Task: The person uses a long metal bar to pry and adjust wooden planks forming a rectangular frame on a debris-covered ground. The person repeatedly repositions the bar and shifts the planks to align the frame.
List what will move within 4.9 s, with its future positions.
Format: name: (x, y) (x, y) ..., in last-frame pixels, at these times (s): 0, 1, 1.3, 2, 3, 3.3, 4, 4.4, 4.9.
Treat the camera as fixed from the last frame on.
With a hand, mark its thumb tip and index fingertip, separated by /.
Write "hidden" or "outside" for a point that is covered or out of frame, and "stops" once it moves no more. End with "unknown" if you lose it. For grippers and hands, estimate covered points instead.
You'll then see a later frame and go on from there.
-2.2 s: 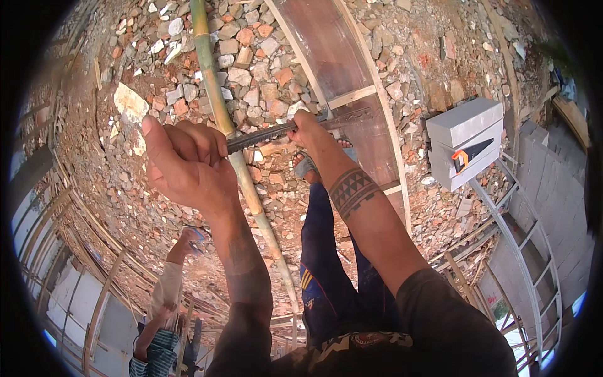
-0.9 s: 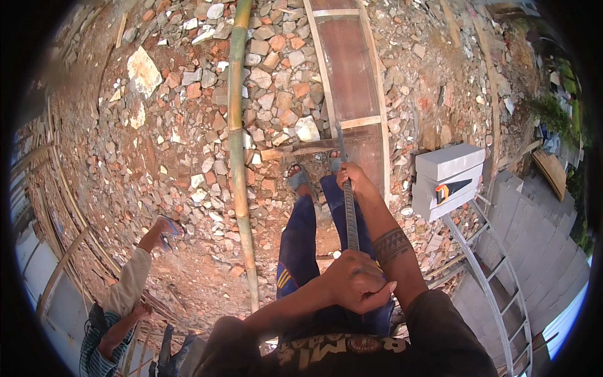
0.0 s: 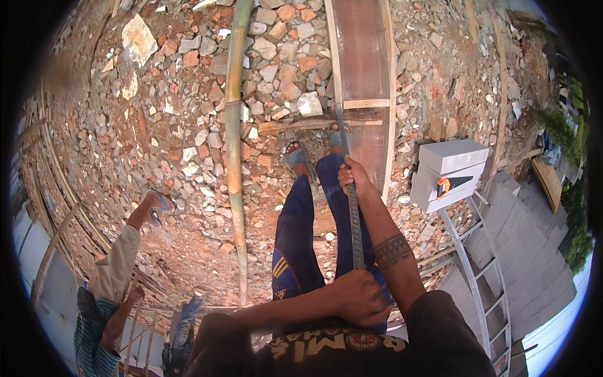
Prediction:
long metal crowbar: (349, 177) (352, 173) (352, 180) (354, 180) (347, 197) (360, 185) (357, 187) (351, 193) (344, 193)
left hand: (387, 305)/(367, 307) (399, 302)/(376, 303) (392, 307)/(375, 304) (368, 241)/(366, 254) (367, 244)/(366, 255) (382, 223)/(380, 232) (376, 239)/(366, 243) (372, 242)/(369, 249) (358, 244)/(347, 242)
right hand: (345, 155)/(344, 167) (345, 149)/(345, 160) (344, 158)/(344, 167) (340, 185)/(342, 198) (337, 193)/(338, 198) (344, 179)/(345, 184) (347, 172)/(349, 184) (339, 180)/(341, 185) (333, 192)/(334, 201)

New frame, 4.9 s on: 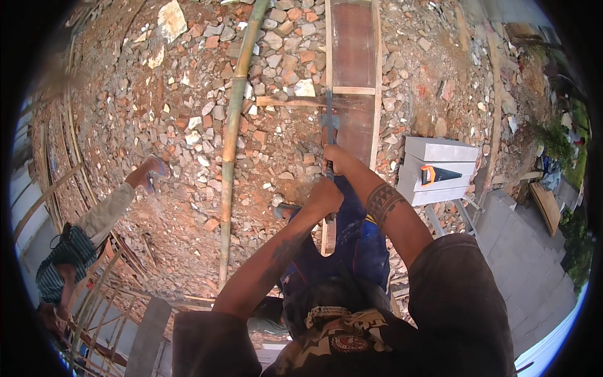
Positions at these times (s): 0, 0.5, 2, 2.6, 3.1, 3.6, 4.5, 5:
long metal crowbar: (330, 139) (337, 145) (341, 153) (308, 143) (270, 194) (320, 204) (336, 175) (313, 179)
left hand: (336, 183)/(326, 183) (340, 189)/(327, 188) (334, 224)/(330, 224) (313, 218)/(310, 220) (241, 272)/(236, 273) (228, 255)/(222, 252) (231, 149)/(214, 142) (264, 83)/(256, 67)
right hand: (322, 146)/(322, 153) (330, 145)/(329, 161) (331, 195)/(331, 203) (306, 183)/(310, 190) (250, 223)/(249, 229) (311, 197)/(309, 205) (350, 164)/(344, 165) (328, 181)/(326, 176)

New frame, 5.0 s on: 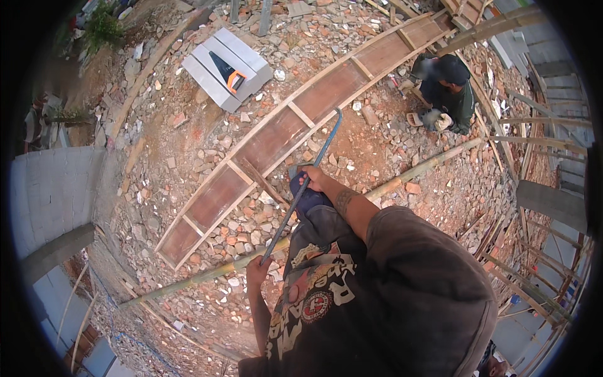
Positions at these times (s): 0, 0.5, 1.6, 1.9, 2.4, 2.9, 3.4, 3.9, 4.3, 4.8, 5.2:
long metal crowbar: (304, 184) (310, 175) (313, 183) (315, 192) (302, 185) (293, 184) (277, 189) (261, 204) (257, 211) (242, 228) (236, 236)
left hand: (271, 257)/(268, 264) (283, 261)/(283, 264) (293, 268)/(294, 267) (297, 270)/(298, 268) (303, 271)/(302, 266) (304, 266)/(302, 261) (296, 269)/(294, 267) (272, 272)/(275, 273) (253, 269)/(260, 277) (233, 285)/(239, 292) (246, 290)/(249, 298)
right hand: (301, 167)/(300, 170) (300, 168)/(300, 171) (303, 177)/(305, 178) (306, 177)/(307, 178) (292, 182)/(293, 183) (282, 175)/(285, 177) (268, 178)/(272, 178) (258, 184)/(261, 186) (256, 185)/(257, 187) (247, 207)/(250, 211) (236, 220)/(240, 225)

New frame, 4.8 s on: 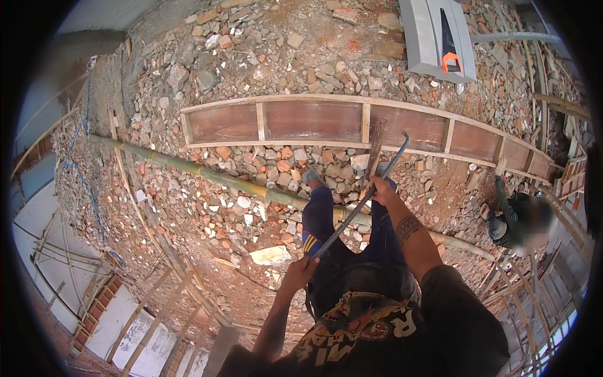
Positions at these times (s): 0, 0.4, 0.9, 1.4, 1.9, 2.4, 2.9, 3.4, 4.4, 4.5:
long metal crowbar: (365, 199) (328, 186) (306, 179) (303, 180) (310, 180) (310, 179) (329, 174) (333, 177) (324, 178) (327, 174)
left hand: (318, 258)/(313, 265) (302, 254)/(297, 263) (304, 243)/(304, 251) (303, 245)/(302, 252) (310, 245)/(310, 249) (308, 239)/(306, 249) (344, 236)/(346, 249) (354, 235)/(353, 242) (349, 237)/(349, 246) (353, 234)/(354, 243)
right hand: (371, 175)/(371, 181) (333, 164)/(333, 174) (307, 154)/(309, 162) (303, 156)/(304, 163) (305, 158)/(309, 166) (308, 155)/(310, 164) (322, 153)/(327, 160) (322, 150)/(331, 160) (316, 150)/(321, 162) (317, 149)/(323, 160)

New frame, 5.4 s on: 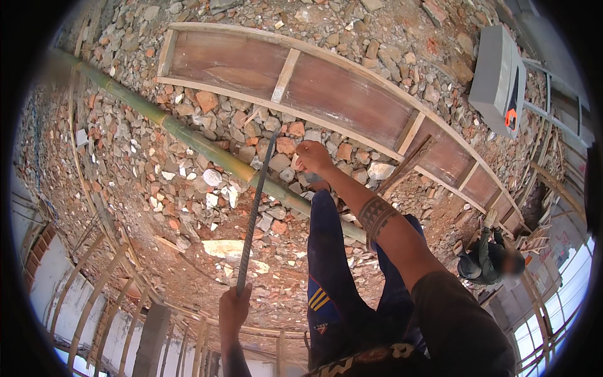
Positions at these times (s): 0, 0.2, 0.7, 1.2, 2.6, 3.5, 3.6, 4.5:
long metal crowbar: (257, 201) (254, 194) (243, 176) (249, 171) (250, 174) (245, 181) (244, 188) (253, 193)
short weathered wooden plank: hidden hidden hidden hidden (457, 96) (373, 72) (373, 72) (380, 60)
left hand: (250, 285)/(245, 300) (231, 282)/(228, 287) (182, 264)/(177, 257) (195, 259)/(190, 254) (203, 257)/(200, 253) (209, 269)/(206, 264) (212, 275)/(210, 276) (233, 282)/(229, 286)
right hand: (301, 148)/(300, 153) (347, 121)/(345, 128) (350, 82)/(350, 86) (354, 86)/(354, 90) (473, 86)/(472, 92) (378, 94)/(395, 91) (367, 115)/(384, 107) (351, 124)/(359, 109)

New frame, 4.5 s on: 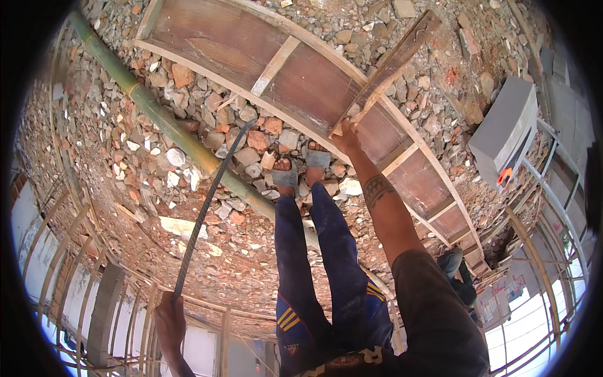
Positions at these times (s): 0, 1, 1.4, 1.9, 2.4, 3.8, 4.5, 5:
long metal crowbar: (206, 205) (206, 208) (204, 203) (200, 207) (216, 210) (337, 209) (328, 190) (345, 215)
left hand: (179, 299)/(176, 302) (182, 300)/(178, 303) (175, 297)/(172, 299) (183, 297)/(179, 299) (212, 288)/(214, 297) (297, 325)/(296, 342) (272, 287)/(278, 304) (317, 330)/(325, 348)
right hand: (332, 134)/(346, 119) (344, 105)/(353, 113) (345, 108)/(357, 117) (333, 153)/(333, 157) (380, 147)/(379, 135) (337, 167)/(351, 168) (331, 161)/(345, 152) (346, 177)/(353, 171)

